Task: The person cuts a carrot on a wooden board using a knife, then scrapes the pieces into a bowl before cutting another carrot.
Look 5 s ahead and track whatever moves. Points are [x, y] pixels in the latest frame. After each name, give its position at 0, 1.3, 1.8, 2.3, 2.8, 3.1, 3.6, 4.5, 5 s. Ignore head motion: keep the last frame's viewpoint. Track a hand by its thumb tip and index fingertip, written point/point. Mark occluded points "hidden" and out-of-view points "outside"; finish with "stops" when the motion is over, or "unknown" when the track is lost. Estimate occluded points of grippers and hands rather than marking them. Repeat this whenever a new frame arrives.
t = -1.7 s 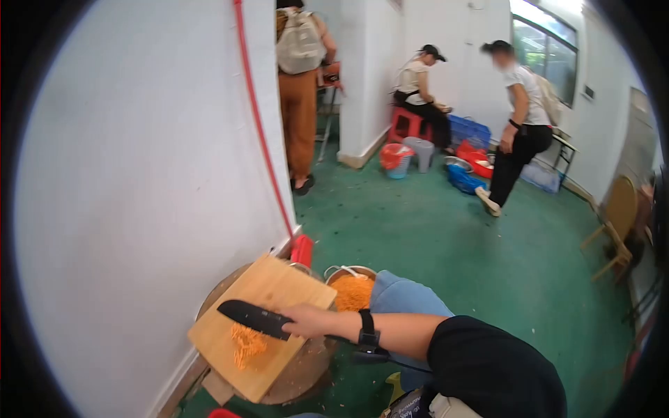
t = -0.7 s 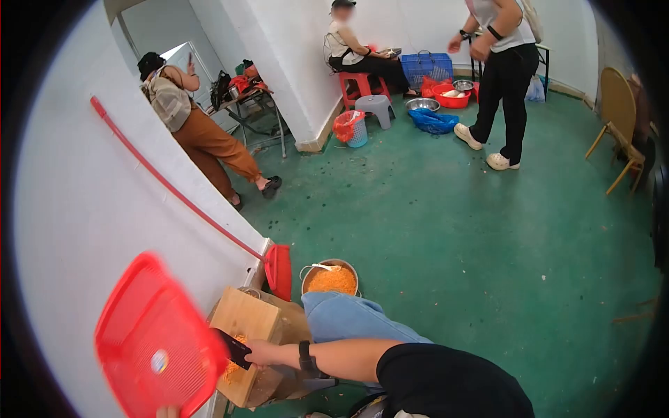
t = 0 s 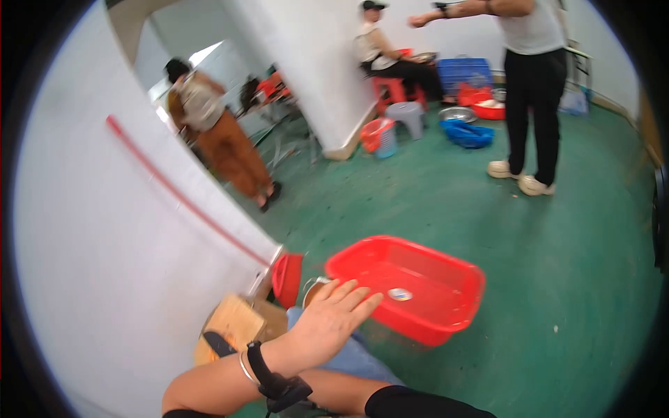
black kitchen knife: [221, 345] [207, 341] [210, 349] [217, 359] [217, 362] [216, 364] [211, 363] stops
red plastic basket: [406, 289] [256, 257] stops
left hand: [358, 317]/[368, 303] [214, 358]/[211, 356] [213, 371]/[212, 370] [214, 370]/[211, 367] [215, 371]/[215, 371] stops
right hand: [249, 356]/[248, 353] [216, 346]/[219, 343] [221, 353]/[223, 348] [228, 361]/[229, 357] [229, 367]/[229, 362] [227, 367]/[228, 364] [226, 362]/[224, 361] stops

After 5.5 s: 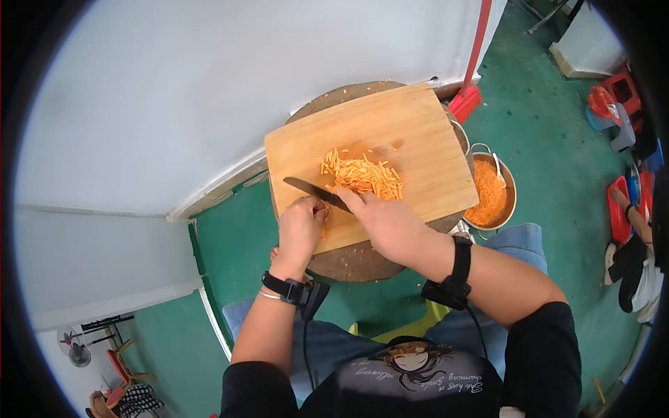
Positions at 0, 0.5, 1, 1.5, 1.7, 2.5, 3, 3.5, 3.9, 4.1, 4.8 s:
right hand: [368, 220]/[348, 190] [357, 220]/[330, 185] [362, 222]/[331, 187] [368, 223]/[335, 187] [360, 225]/[335, 189] [356, 223]/[331, 185] [355, 224]/[327, 186] [361, 223]/[337, 185] stops

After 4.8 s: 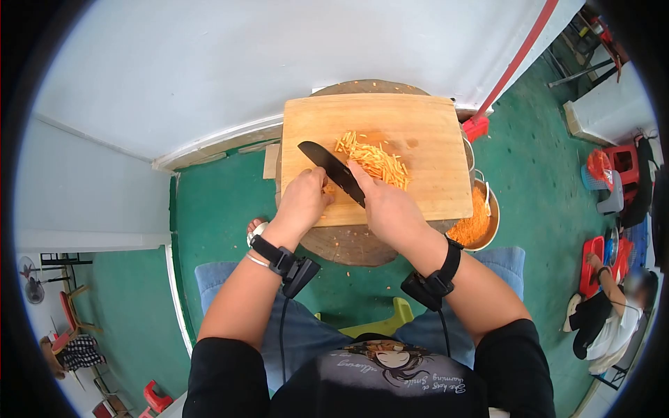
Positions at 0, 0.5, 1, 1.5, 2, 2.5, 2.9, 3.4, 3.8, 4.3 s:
black kitchen knife: [337, 171] [337, 175] [337, 170] [335, 168] [330, 173] [330, 174] [329, 170] [325, 167] [321, 171] [331, 172]
right hand: [375, 202]/[359, 163] [373, 206]/[358, 165] [374, 203]/[359, 161] [370, 199]/[356, 160] [368, 208]/[353, 166] [368, 209]/[352, 168] [369, 208]/[351, 165] [359, 200]/[346, 161] [357, 205]/[344, 165] [366, 202]/[351, 162]

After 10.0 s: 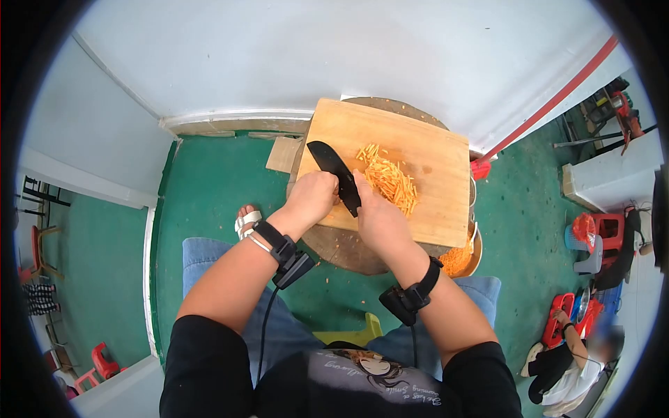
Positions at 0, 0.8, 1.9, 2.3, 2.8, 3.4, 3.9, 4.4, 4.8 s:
small bunch of carrot slices: hidden hidden hidden hidden [334, 206] [346, 197] stops
right hand: [365, 209]/[361, 174] [370, 206]/[368, 169] [369, 209]/[365, 171] [374, 210]/[371, 171] [371, 208]/[368, 169] [383, 220]/[373, 180] [382, 220]/[368, 177] stops

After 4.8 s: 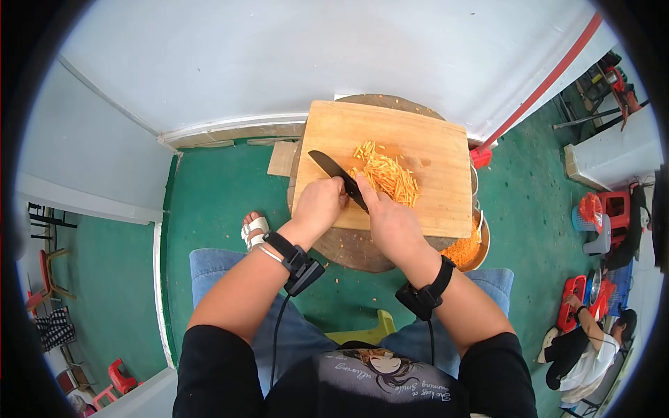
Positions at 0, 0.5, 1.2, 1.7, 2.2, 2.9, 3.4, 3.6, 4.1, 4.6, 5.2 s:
black kitchen knife: [343, 180] [343, 175] [349, 173] [348, 173] [345, 177] [345, 177] [346, 178] [346, 176] [346, 174] [347, 175] [387, 162]
pile of carrot strips: [388, 175] [388, 175] [388, 175] [388, 175] [388, 175] [388, 175] [388, 175] [388, 175] [388, 175] [388, 175] [367, 178]
small bunch of carrot slices: [346, 198] [348, 197] [347, 196] [348, 196] [348, 197] [344, 197] [344, 197] [344, 196] [344, 196] [343, 197] [357, 179]
left hand: [342, 197]/[337, 196] [345, 196]/[340, 195] [343, 195]/[341, 193] [344, 195]/[342, 193] [344, 194]/[340, 194] [343, 193]/[337, 190] [344, 194]/[337, 191] [341, 194]/[336, 194] [344, 193]/[337, 192] [343, 194]/[336, 191] [353, 182]/[352, 177]
right hand: [381, 217]/[366, 174] [381, 210]/[366, 170] [386, 209]/[372, 170] [382, 210]/[371, 170] [379, 213]/[366, 172] [379, 210]/[368, 173] [380, 211]/[368, 173] [381, 213]/[369, 172] [379, 206]/[369, 171] [380, 209]/[369, 172] [410, 198]/[408, 160]

